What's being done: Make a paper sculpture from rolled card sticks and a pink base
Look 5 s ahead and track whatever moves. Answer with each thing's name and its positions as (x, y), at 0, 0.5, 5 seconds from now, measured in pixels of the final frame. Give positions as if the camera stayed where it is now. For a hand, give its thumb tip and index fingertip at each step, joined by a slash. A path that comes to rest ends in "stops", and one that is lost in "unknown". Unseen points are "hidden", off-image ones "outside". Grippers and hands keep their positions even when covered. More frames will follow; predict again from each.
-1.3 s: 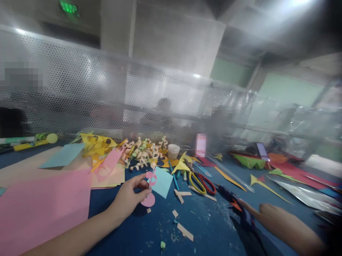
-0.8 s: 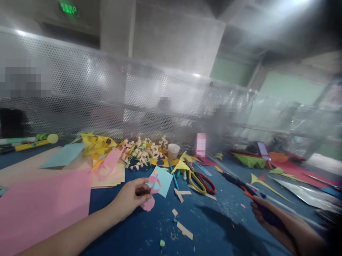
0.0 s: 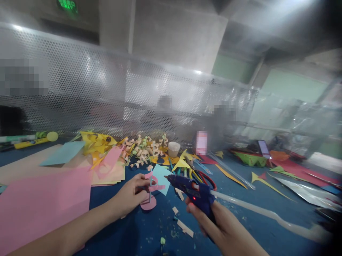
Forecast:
blue hot glue gun: (195, 193) (192, 197) (238, 191)
left hand: (148, 193)/(158, 186) (156, 185)/(159, 187) (155, 185)/(149, 177)
right hand: (189, 205)/(185, 206) (188, 211)/(185, 214) (217, 191)/(227, 206)

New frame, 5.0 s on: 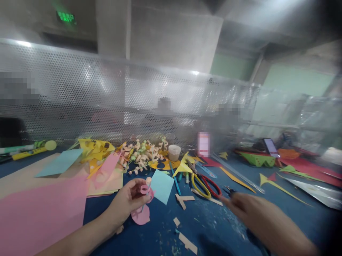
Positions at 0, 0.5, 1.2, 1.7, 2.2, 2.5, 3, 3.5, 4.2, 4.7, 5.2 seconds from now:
pink paper spiral sculpture: (144, 201) (143, 202) (143, 202) (143, 202) (143, 201) (143, 201) (143, 201) (147, 201) (146, 200) (149, 199) (148, 193)
blue hot glue gun: (243, 201) (251, 213) stops
left hand: (151, 196)/(146, 186) (151, 198)/(146, 188) (152, 199)/(149, 189) (152, 199)/(149, 190) (152, 196)/(149, 190) (152, 196)/(147, 193) (153, 197)/(149, 194) (150, 195)/(150, 189) (150, 194)/(150, 189) (150, 205)/(151, 208) (147, 200)/(152, 203)
right hand: (220, 200)/(233, 217) (153, 193)/(148, 193) (158, 195)/(149, 196) (157, 196)/(151, 199) (154, 195)/(150, 196) (155, 195)/(150, 195) (158, 195)/(151, 195) (157, 192)/(151, 194) (156, 193)/(152, 196) (156, 188)/(154, 193) (158, 190)/(154, 189)

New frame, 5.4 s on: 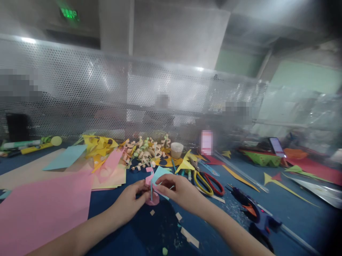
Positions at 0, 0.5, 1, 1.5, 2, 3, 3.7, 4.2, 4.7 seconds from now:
pink paper spiral sculpture: (152, 186) (150, 181) (152, 184) (145, 194) (161, 197) (148, 201) (161, 195) (154, 187) (155, 186)
left hand: (151, 194)/(155, 192) (152, 185)/(150, 184) (149, 188)/(149, 182) (148, 203)/(151, 187) (153, 202)/(150, 179) (153, 205)/(150, 186) (155, 204)/(153, 189) (153, 194)/(150, 188) (154, 193)/(152, 189)
right hand: (157, 186)/(155, 188) (161, 186)/(159, 181) (160, 193)/(154, 194) (152, 197)/(153, 202) (159, 166)/(156, 169) (152, 203)/(156, 211) (163, 195)/(157, 194) (152, 193)/(159, 193) (156, 191)/(156, 194)

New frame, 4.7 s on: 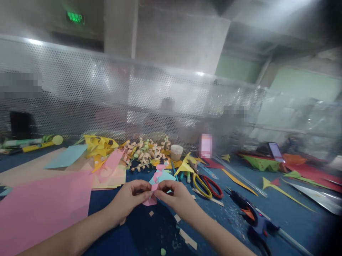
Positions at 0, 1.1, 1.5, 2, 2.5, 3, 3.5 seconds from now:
pink paper spiral sculpture: (155, 186) (151, 186) (152, 186) (147, 178) (150, 179) (152, 182) (152, 184)
blue hot glue gun: (253, 215) (253, 215) (253, 215) (251, 208) (230, 202) (201, 194) (181, 209)
left hand: (154, 194)/(152, 190) (154, 195)/(152, 190) (155, 194)/(154, 192) (153, 184)/(151, 191) (152, 187)/(152, 186) (153, 189)/(153, 190) (154, 191)/(153, 195)
right hand: (156, 192)/(156, 194) (154, 190)/(158, 188) (154, 191)/(157, 189) (243, 201)/(264, 215) unknown

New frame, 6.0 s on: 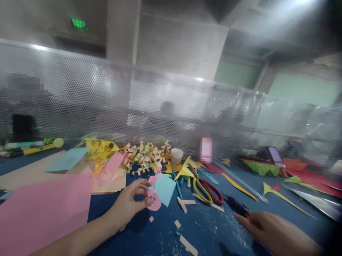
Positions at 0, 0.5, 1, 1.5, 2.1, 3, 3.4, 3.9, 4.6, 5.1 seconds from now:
pink paper spiral sculpture: (154, 191) (154, 191) (153, 194) (153, 195) (155, 194) (154, 195) (156, 196) (161, 189) (173, 153) (167, 157)
blue hot glue gun: (243, 212) (249, 222) stops
left hand: (154, 199)/(151, 186) (152, 203)/(151, 191) (152, 205)/(152, 192) (154, 206)/(154, 193) (151, 204)/(153, 193) (153, 207)/(155, 190) (154, 211)/(156, 186) (148, 199)/(152, 183) (148, 189)/(147, 202) (150, 196)/(146, 211)
right hand: (235, 216)/(254, 235) (162, 176)/(163, 176) (160, 182)/(159, 176) (159, 183)/(158, 179) (158, 185)/(161, 185) (156, 188)/(157, 190) (155, 191)/(154, 189) (162, 182)/(162, 183) (174, 151)/(175, 153) (166, 152)/(166, 150)

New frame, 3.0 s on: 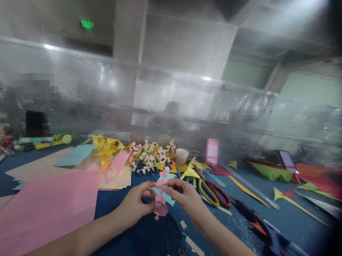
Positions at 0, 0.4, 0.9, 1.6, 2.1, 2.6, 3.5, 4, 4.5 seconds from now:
pink paper spiral sculpture: (161, 193) (163, 194) (168, 187) (180, 152) (173, 157) (171, 157) (171, 154) stops
large yellow paper scrap: (191, 170) (191, 170) (191, 170) (191, 170) (191, 170) (191, 170) (190, 167) (205, 156) (200, 161)
left hand: (159, 205)/(161, 188) (160, 209)/(162, 184) (154, 197)/(158, 181) (154, 186)/(153, 200) (156, 194)/(152, 208) (156, 196)/(153, 209) (156, 192)/(153, 199) (156, 192)/(154, 201) (156, 191)/(155, 198)
right hand: (163, 186)/(163, 188) (162, 189)/(160, 187) (169, 181)/(168, 182) (181, 150)/(182, 152) (171, 151)/(171, 150) (170, 156)/(169, 154) (194, 180)/(186, 166) (211, 156)/(210, 160) (215, 155)/(211, 158)

